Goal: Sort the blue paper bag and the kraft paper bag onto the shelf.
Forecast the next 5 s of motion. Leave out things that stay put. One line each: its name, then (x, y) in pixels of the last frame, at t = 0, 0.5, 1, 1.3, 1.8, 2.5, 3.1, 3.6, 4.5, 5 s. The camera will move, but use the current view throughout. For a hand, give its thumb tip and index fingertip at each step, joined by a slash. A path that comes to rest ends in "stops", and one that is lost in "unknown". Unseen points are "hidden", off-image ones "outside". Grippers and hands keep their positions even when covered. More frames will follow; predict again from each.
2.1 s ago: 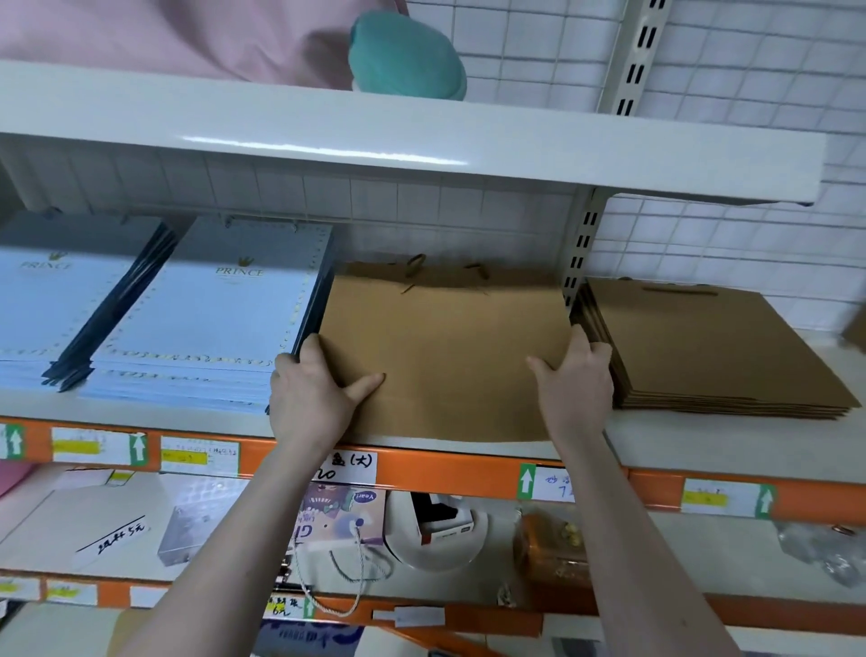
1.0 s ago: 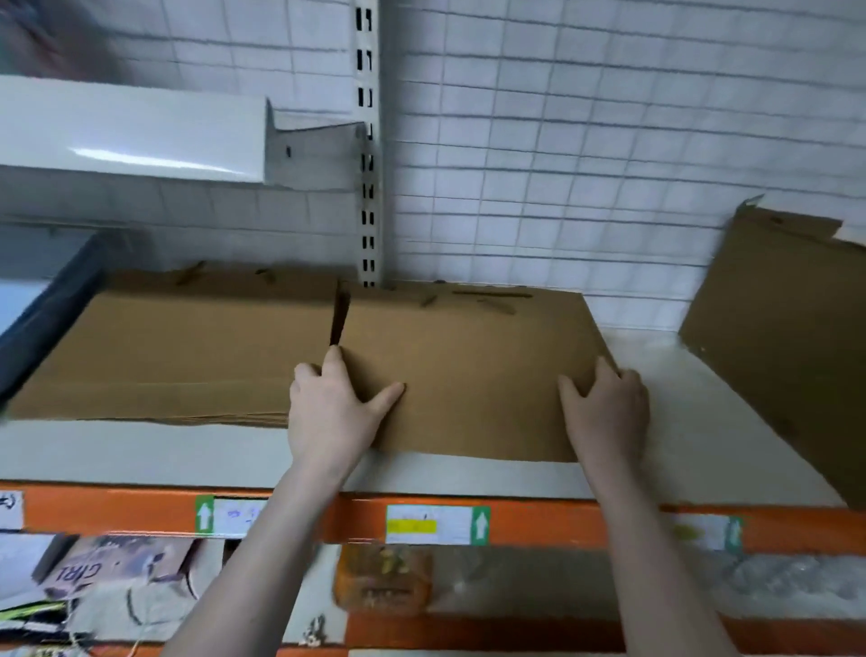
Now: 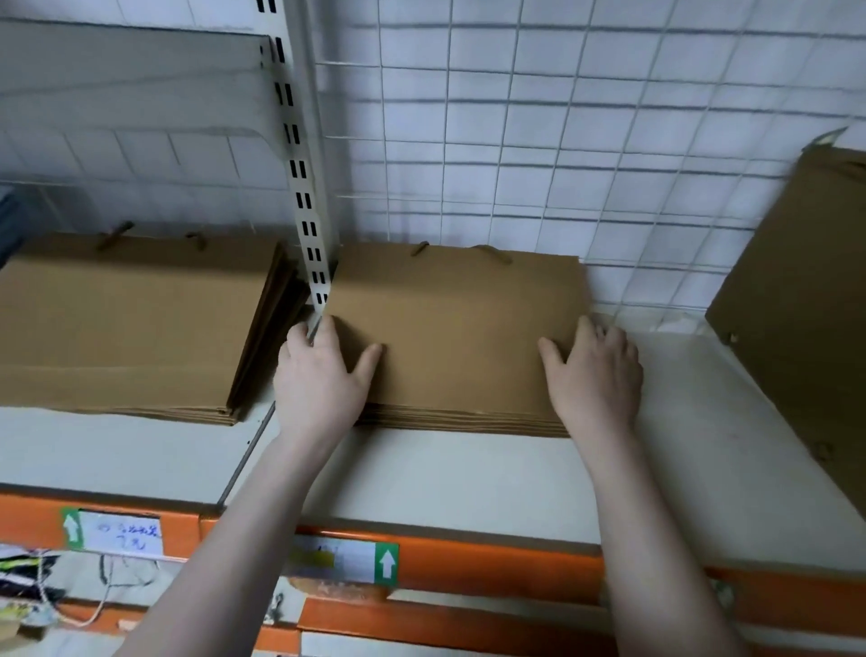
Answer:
left hand: (374, 341)/(322, 316) (323, 376)/(272, 341) outside outside outside outside outside outside outside outside
right hand: (548, 336)/(583, 330) (468, 389)/(505, 362) (42, 500)/(101, 444) outside outside outside outside outside outside outside

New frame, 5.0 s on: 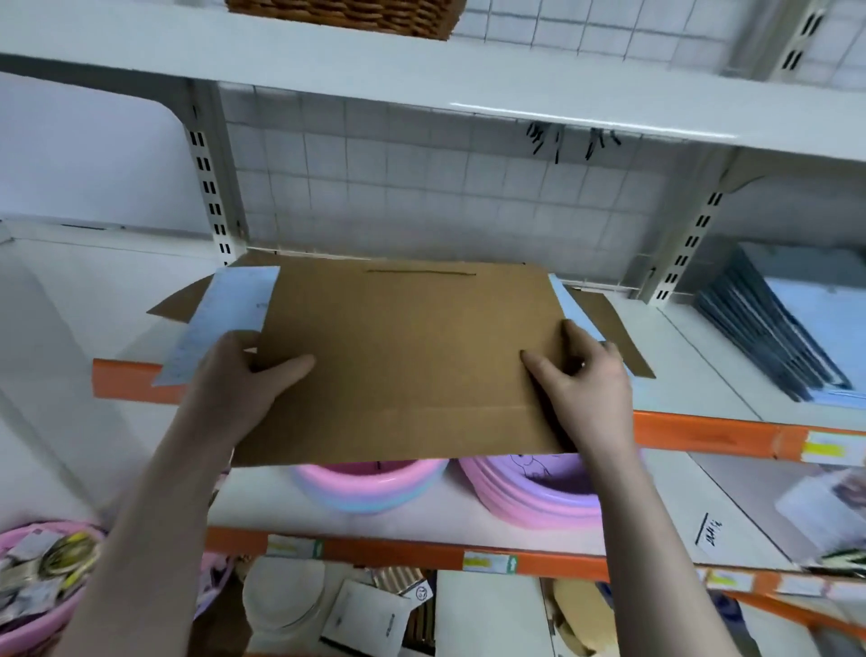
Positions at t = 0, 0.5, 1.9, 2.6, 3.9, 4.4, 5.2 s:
large kraft paper bag: (409, 359) (696, 422) outside outside outside outside outside
left hand: (324, 354)/(282, 340) (653, 384)/(596, 332) outside outside outside outside outside
right hand: (527, 348)/(563, 314) outside outside outside outside outside outside

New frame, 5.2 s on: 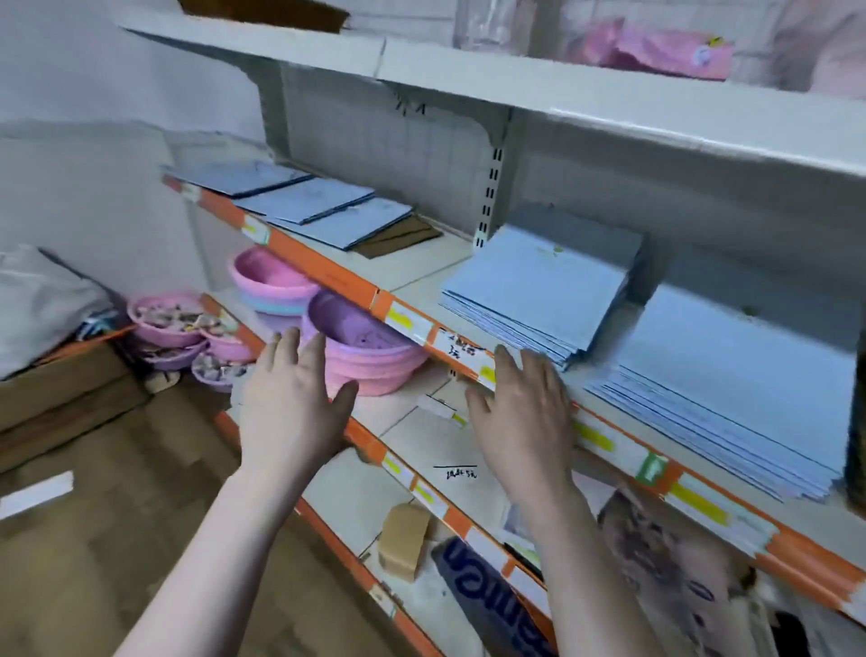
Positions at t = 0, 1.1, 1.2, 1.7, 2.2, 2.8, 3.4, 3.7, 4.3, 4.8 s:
blue PRINCE paper bag: (237, 176) (237, 176) (237, 176) (245, 184) (253, 189) (260, 183) (336, 239) (410, 289) (516, 299) (561, 287)
left hand: (344, 394)/(310, 348) (216, 184)/(202, 166) (214, 179)/(200, 164) (227, 171)/(216, 167) (224, 171)/(211, 170) (212, 161)/(206, 144) (269, 222)/(248, 206) (332, 261)/(318, 240) (442, 257)/(435, 227) (496, 261)/(483, 235)
right hand: (475, 392)/(501, 355) (283, 192)/(302, 180) (279, 187)/(298, 176) (261, 173)/(284, 177) (262, 173)/(285, 172) (264, 163)/(290, 164) (328, 211)/(360, 212) (404, 260)/(439, 264) (518, 267)/(548, 278) (576, 260)/(604, 268)

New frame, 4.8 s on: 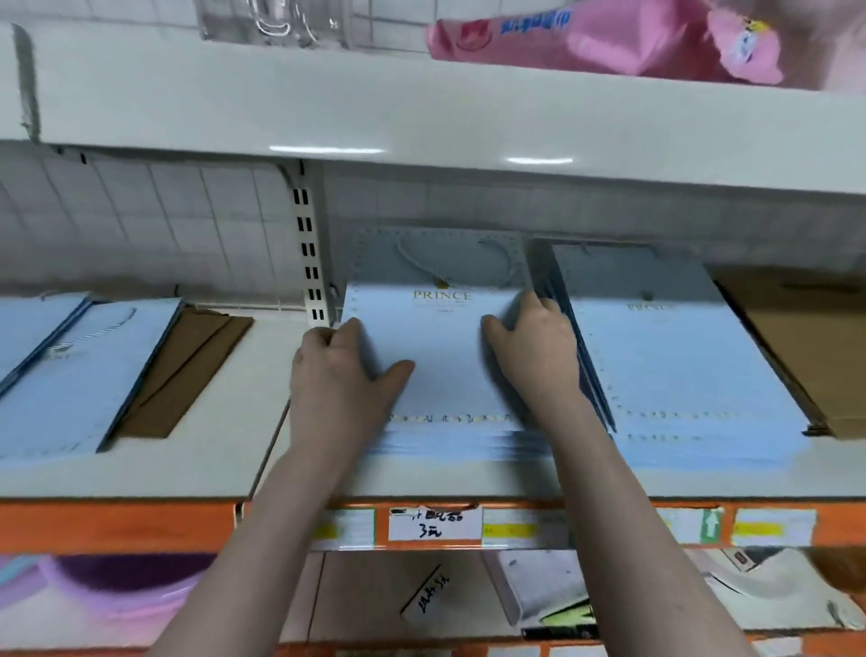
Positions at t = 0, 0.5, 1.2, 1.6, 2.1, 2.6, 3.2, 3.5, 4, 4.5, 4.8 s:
blue PRINCE paper bag: (440, 328) (454, 330) (458, 325) (465, 317) stops
blue PRINCE paper bag: (30, 332) (30, 332) (30, 332) (30, 332) (30, 332) (30, 332) outside outside outside (92, 476) (517, 516)
left hand: (403, 363)/(356, 329) (420, 360)/(374, 334) (416, 367)/(360, 339) (208, 463)/(142, 445) outside outside outside outside outside (53, 566)/outside (461, 599)/(353, 551)
right hand: (494, 316)/(520, 310) (500, 323)/(529, 300) (496, 333)/(526, 296) (340, 395)/(373, 348) (21, 422)/(81, 373) outside/(7, 337) outside/(33, 331) outside/(57, 312) (15, 382)/(85, 361) (245, 418)/(280, 414) (571, 461)/(599, 441)

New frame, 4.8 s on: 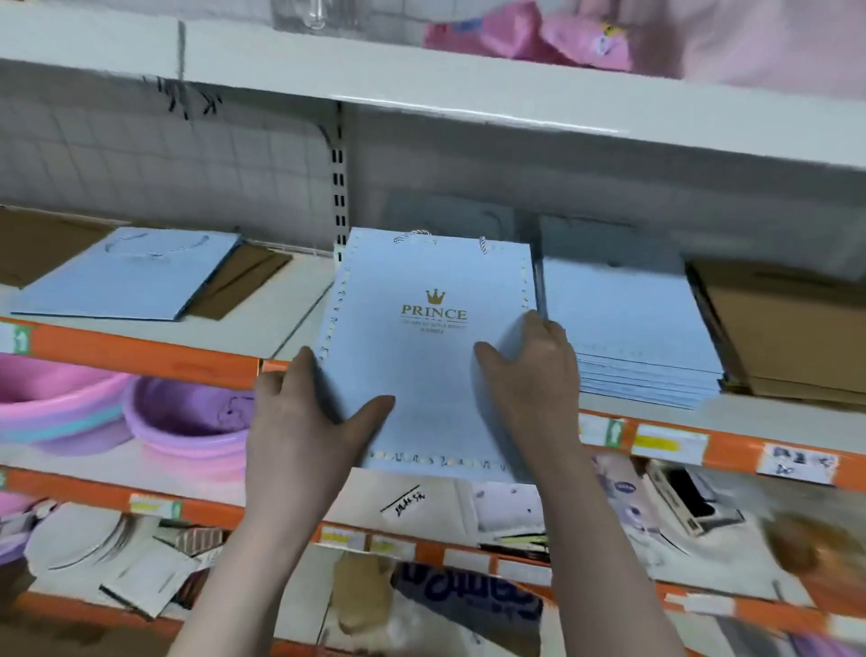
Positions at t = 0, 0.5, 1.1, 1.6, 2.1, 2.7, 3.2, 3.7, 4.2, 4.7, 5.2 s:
blue PRINCE paper bag: (430, 352) (565, 320) (626, 288) (621, 289) (620, 296) (622, 283) stops
blue PRINCE paper bag: (133, 272) (133, 272) (133, 272) (133, 272) (133, 272) (133, 272) (133, 272) (133, 272) (133, 272) (193, 309) (198, 303)
left hand: (388, 402)/(326, 368) (533, 348)/(471, 319) (606, 315)/(547, 272) (599, 319)/(546, 290) (601, 323)/(548, 290) (591, 334)/(539, 306) (425, 365)/(367, 342) (90, 425)/outside (45, 315)/outside (102, 285)/(42, 274) (92, 282)/(57, 265)
right hand: (488, 343)/(514, 335) (617, 314)/(646, 322) (664, 285)/(682, 289) (656, 286)/(668, 287) (654, 296)/(666, 295) (650, 301)/(674, 279) (512, 314)/(527, 277) (248, 335)/(286, 295) (154, 258)/(189, 235) (171, 257)/(201, 246) (180, 250)/(216, 246)

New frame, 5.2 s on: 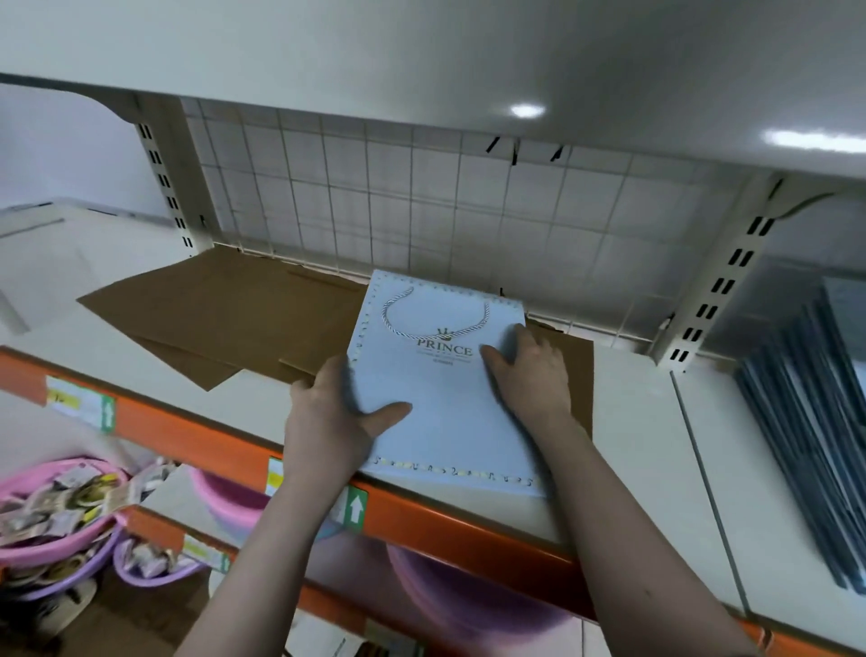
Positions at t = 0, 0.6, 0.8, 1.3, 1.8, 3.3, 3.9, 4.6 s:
blue PRINCE paper bag: (441, 379) (453, 419) (492, 494) outside outside outside outside outside
left hand: (409, 404)/(354, 366) (391, 472)/(336, 409) (425, 576)/(358, 499) outside unknown
right hand: (486, 345)/(516, 333) (526, 390)/(560, 388) (582, 481)/(624, 473) outside unknown

